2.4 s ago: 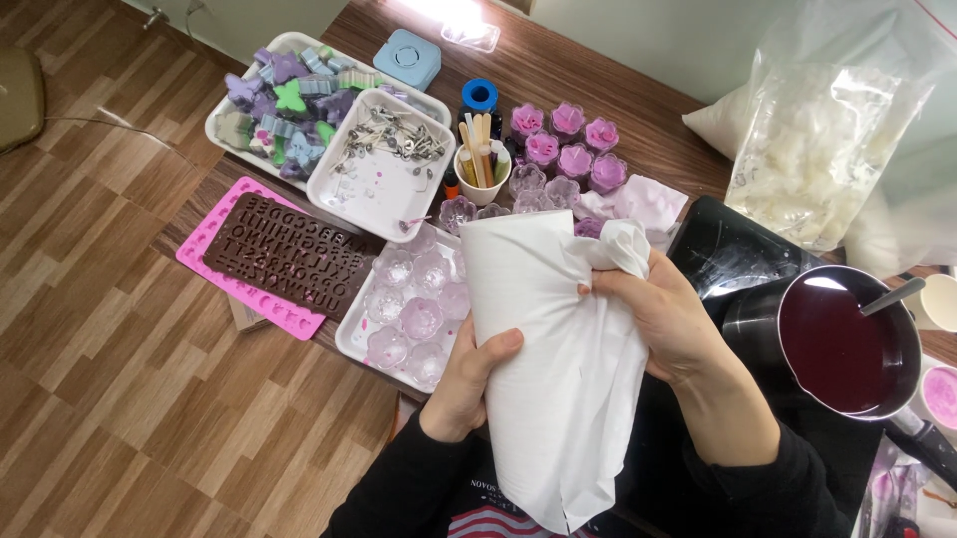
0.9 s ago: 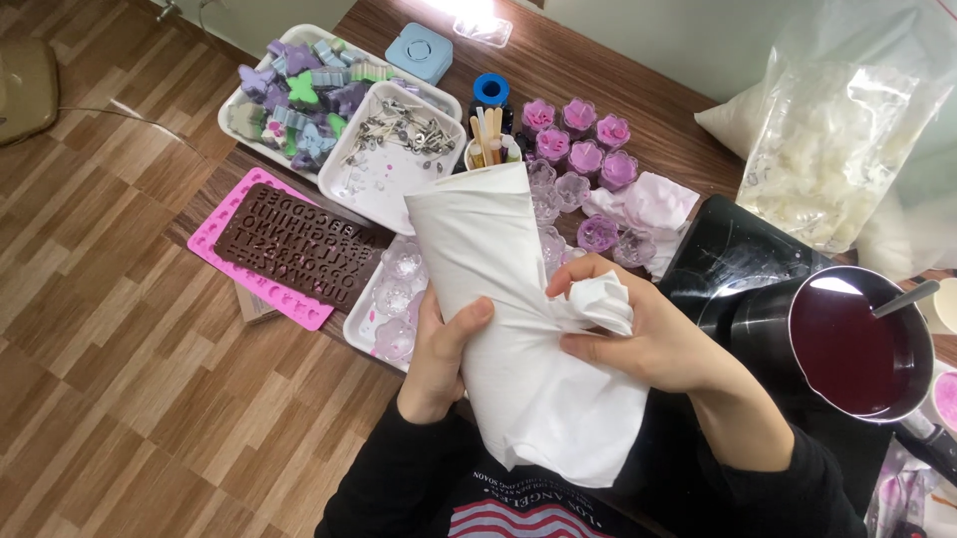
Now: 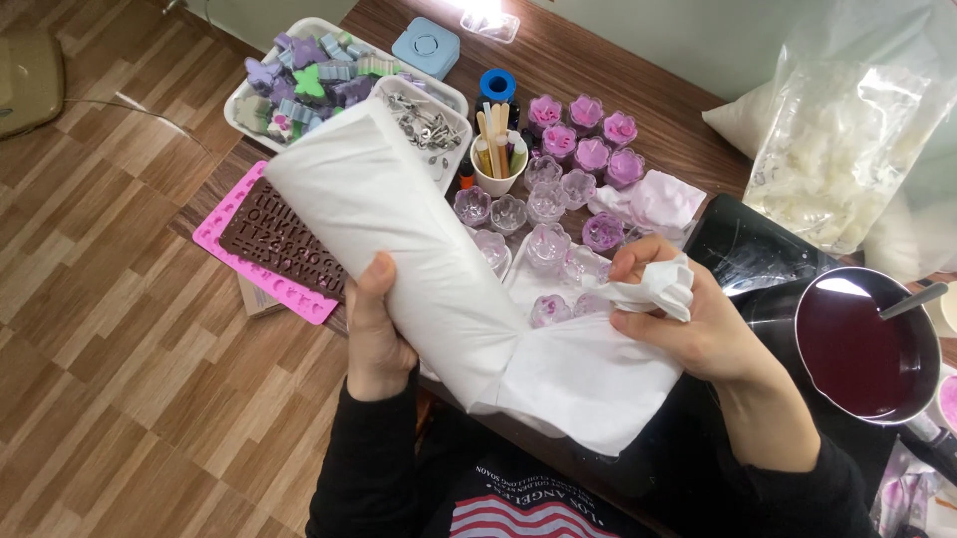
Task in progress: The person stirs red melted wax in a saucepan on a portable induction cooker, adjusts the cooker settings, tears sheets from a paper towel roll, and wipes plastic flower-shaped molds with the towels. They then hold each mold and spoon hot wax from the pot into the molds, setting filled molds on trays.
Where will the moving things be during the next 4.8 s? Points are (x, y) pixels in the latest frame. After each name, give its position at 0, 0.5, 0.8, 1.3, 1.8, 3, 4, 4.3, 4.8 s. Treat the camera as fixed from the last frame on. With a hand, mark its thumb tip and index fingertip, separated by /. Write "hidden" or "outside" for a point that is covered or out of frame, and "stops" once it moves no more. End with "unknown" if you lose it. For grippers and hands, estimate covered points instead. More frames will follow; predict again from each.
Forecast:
white paper towel roll: (396, 254) (285, 221) (276, 208) (360, 199) (386, 216) (493, 256) (519, 25) outside outside
white paper towel sheet: (598, 366) (610, 310) (620, 296) (567, 306) (558, 293) (581, 299) hidden hidden hidden
left hand: (382, 264)/(399, 221) (255, 229)/(282, 190) (242, 222)/(270, 184) (333, 200)/(331, 177) (345, 208)/(378, 183) (497, 262)/(471, 200) (470, 109)/outside (456, 37)/outside outside
right hand: (616, 326)/(619, 278) (651, 284)/(657, 244) (659, 267)/(663, 226) (577, 318)/(553, 289) (547, 302)/(548, 279) (533, 304)/(550, 223) (509, 125)/(523, 70) (476, 56)/outside (468, 0)/outside

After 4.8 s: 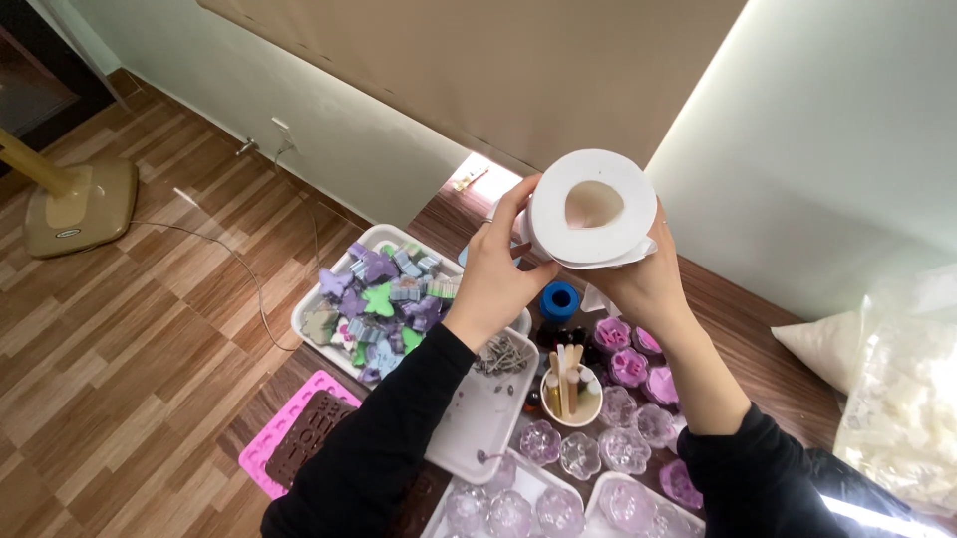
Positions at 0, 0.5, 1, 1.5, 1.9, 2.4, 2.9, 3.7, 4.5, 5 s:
white paper towel roll: (589, 217) (583, 206) (587, 185) (585, 187) (606, 318) stops
white paper towel sheet: hidden (614, 244) (607, 235) (637, 250) (703, 380) outside outside outside outside outside
left hand: (559, 262)/(541, 178) (561, 249)/(539, 167) (568, 228)/(538, 157) (586, 241)/(541, 186) (678, 459)/(659, 364) outside outside outside outside outside
right hand: (556, 258)/(593, 192) (561, 253)/(594, 184) (572, 232)/(609, 188) (611, 236)/(663, 168) (712, 335)/(705, 266) outside outside outside outside outside

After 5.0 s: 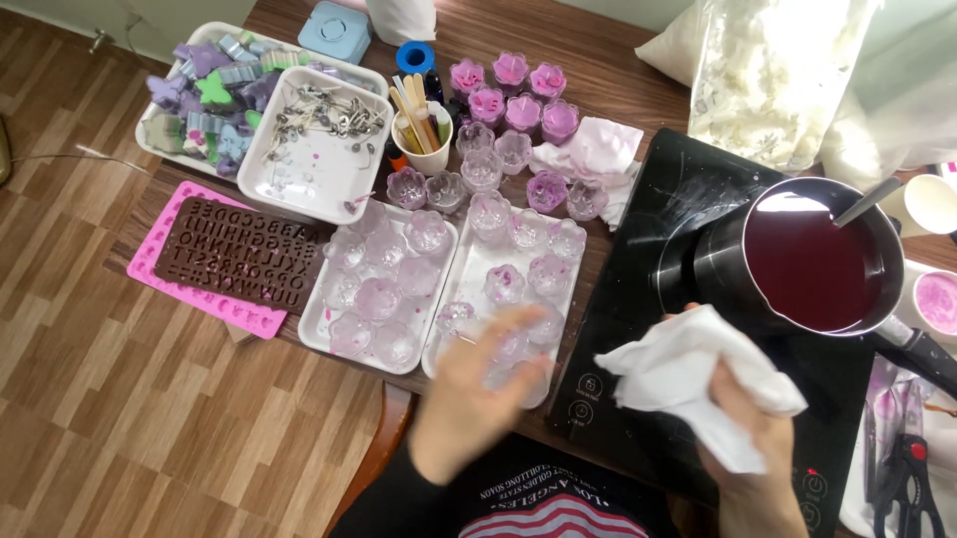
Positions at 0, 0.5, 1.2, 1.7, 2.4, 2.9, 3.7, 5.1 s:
white paper towel sheet: (695, 377) (690, 383) (677, 377) (655, 384) (659, 383) (683, 413) (683, 392) (717, 393)
clear plastic flower-shaped mold: (456, 318) (464, 321) (522, 373) (605, 378) (611, 362) (619, 365) (633, 359) (684, 403)
left hand: (546, 367)/(538, 314) (484, 337)/(455, 285) (531, 396)/(505, 311) (620, 421)/(561, 309) (635, 412)/(533, 302) (647, 413)/(572, 306) (635, 389)/(622, 322) (711, 450)/(691, 344)
right hand: (703, 368)/(685, 319) (703, 360)/(696, 324) (693, 351)/(720, 332) (648, 383)/(607, 328) (660, 387)/(620, 320) (654, 395)/(651, 330) (635, 389)/(666, 311) (706, 398)/(678, 345)

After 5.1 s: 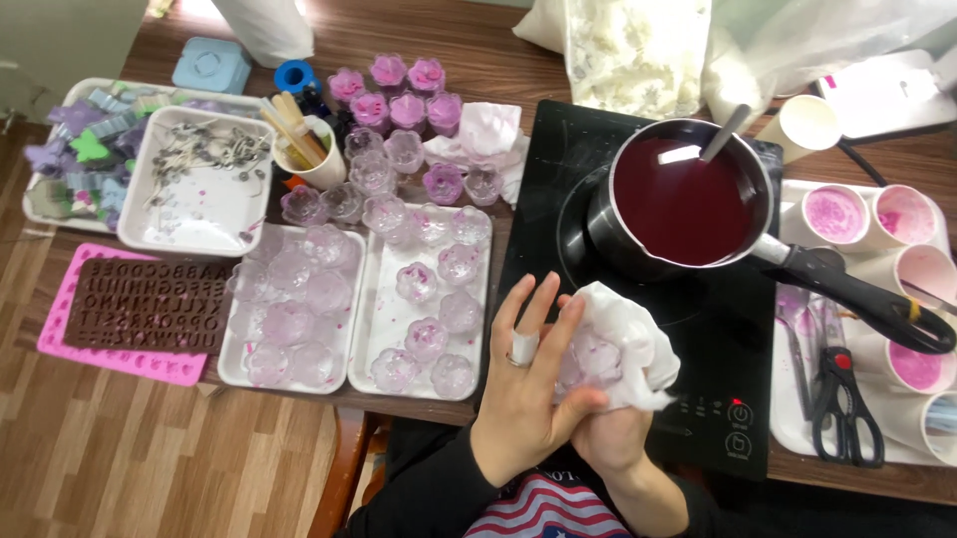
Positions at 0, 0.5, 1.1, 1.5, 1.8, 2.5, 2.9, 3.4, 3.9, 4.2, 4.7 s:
white paper towel sheet: (625, 344) (674, 365) (736, 397) (745, 426) (711, 432) (762, 481) (781, 497) (791, 499) (792, 491) stops
clear plastic flower-shaped mold: (589, 360) (642, 396) (711, 433) (714, 415) (683, 375) (781, 386) (810, 418) (819, 419) (818, 413) stops
black scissors with red pivot: (840, 384) (840, 384) (840, 384) (840, 384) (840, 384) (840, 384) (839, 375) (832, 365) (811, 354) (800, 356) (800, 356)
small long-handled metal spoon: hidden hidden hidden hidden hidden hidden hidden (871, 330) (871, 330) (832, 342) (825, 342)
left hand: (611, 400)/(575, 302) (671, 449)/(657, 345) (744, 498)/(740, 380) (755, 472)/(747, 371) (694, 409)/(681, 325) (757, 383)/(777, 363) (771, 380)/(816, 399) (781, 383)/(821, 403) (781, 379)/(821, 392) (777, 372)/(815, 389) (774, 374)/(815, 388)
right hand: (612, 351)/(586, 305) (683, 361)/(637, 343) (733, 394)/(688, 367) (695, 440)/(697, 365) (660, 400)/(688, 377) (854, 406)/(852, 406) (811, 390)/(850, 375) (817, 384)/(856, 356) (802, 380)/(842, 351) (806, 377)/(822, 364) (797, 373)/(808, 361)

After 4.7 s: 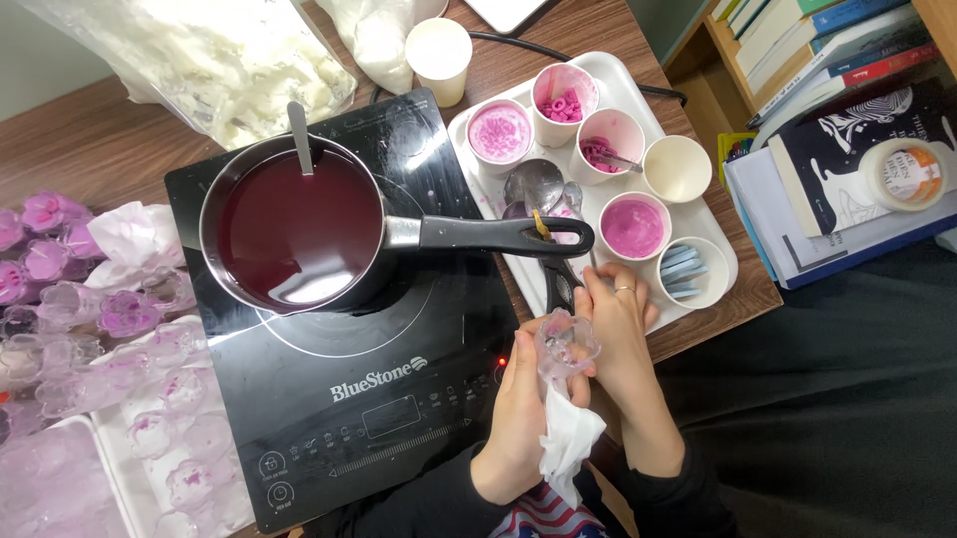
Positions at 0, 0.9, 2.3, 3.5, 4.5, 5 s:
white paper towel sheet: (567, 442) (498, 476) (460, 536) outside outside outside
clear plastic flower-shaped mold: (565, 345) (494, 367) (454, 422) (234, 479) (234, 500) (221, 499)
small long-handled metal spoon: (589, 248) (654, 268) (592, 363) (517, 385) (409, 419) (386, 415)
left hand: (518, 333)/(565, 321) (443, 355)/(499, 341) (411, 410)/(466, 414) (189, 484)/(269, 478) (188, 503)/(261, 511) (173, 501)/(246, 503)
right hand: (577, 292)/(587, 272) (643, 292)/(653, 284) (517, 404)/(508, 391) (453, 459)/(439, 443) (351, 502)/(333, 477) (354, 510)/(331, 501)

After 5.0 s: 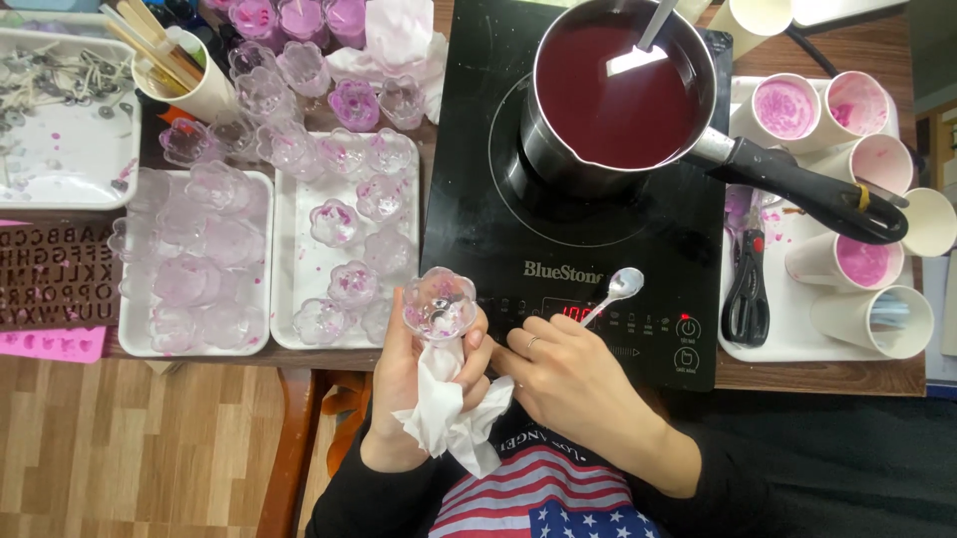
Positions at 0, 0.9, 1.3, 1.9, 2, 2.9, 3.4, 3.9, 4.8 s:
white paper towel sheet: (452, 415) (491, 385) (504, 330) (506, 291) (506, 291) (494, 285) (498, 291) stops
clear plastic flower-shaped mold: (441, 305) (488, 271) (508, 224) (513, 199) (512, 199) (500, 191) (505, 196) stops
small long-handled metal spoon: (600, 306) (809, 213) (806, 115) (705, 99) (698, 82) (696, 95) (675, 104) (688, 89) (706, 76)
left hand: (393, 286)/(468, 319) (440, 241)/(517, 285) (460, 198)/(531, 255) (467, 177)/(534, 231) (467, 177)/(534, 229) (453, 173)/(520, 221) (461, 177)/(528, 228) (461, 177)/(526, 229) (465, 176)/(531, 219)
right hand: (519, 378)/(501, 359) outside/(848, 201) outside/(854, 79) (727, 47)/(700, 75) (709, 45)/(700, 65) (733, 63)/(724, 71) (680, 93)/(687, 92) (692, 81)/(700, 87) (816, 27)/(798, 53)

